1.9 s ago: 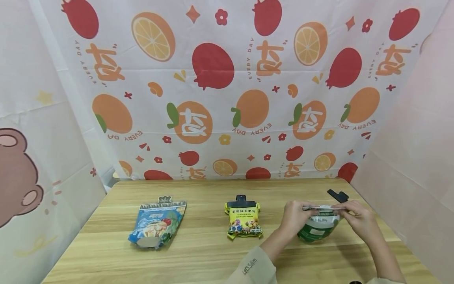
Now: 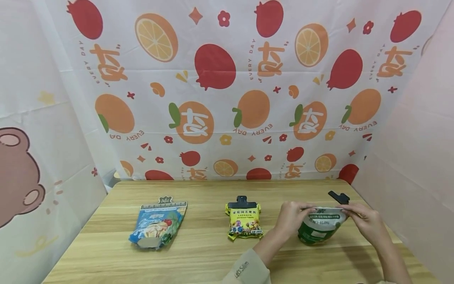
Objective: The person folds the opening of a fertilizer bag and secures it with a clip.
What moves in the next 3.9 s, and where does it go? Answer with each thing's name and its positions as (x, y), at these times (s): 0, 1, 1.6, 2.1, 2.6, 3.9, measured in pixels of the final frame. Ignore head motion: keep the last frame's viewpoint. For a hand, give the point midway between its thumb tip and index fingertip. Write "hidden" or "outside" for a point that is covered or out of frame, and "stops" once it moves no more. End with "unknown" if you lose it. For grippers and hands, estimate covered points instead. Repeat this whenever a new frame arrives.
right hand: (333, 212) (338, 210) (321, 213) (315, 212) (321, 213) (333, 203)

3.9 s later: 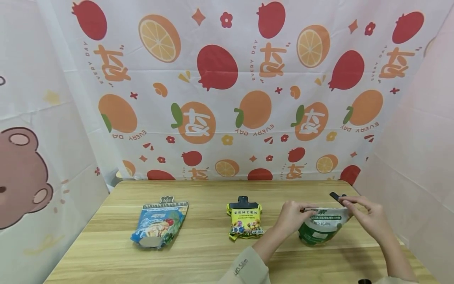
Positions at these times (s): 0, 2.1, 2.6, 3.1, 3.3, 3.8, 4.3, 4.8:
black bag clip: (338, 197) hidden hidden (342, 202) (346, 196) (351, 179) (347, 178) (340, 189)

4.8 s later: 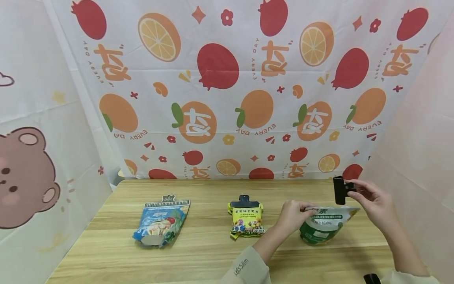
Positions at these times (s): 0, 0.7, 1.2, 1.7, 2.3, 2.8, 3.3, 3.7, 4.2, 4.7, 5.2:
black bag clip: (341, 189) (343, 194) (339, 201) (333, 205) (328, 207) (327, 208) (327, 208) (331, 207) (332, 207) (332, 206) (331, 202)
right hand: (339, 189) (340, 192) (335, 199) (329, 205) (323, 206) (319, 207) (319, 207) (320, 206) (343, 205) (327, 219) (326, 215)

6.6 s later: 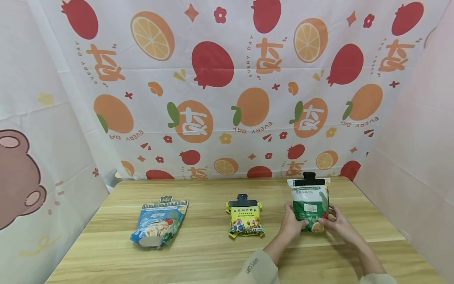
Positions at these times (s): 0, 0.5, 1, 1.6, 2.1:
black bag clip: (309, 180) (306, 184) (304, 189) (302, 192) hidden

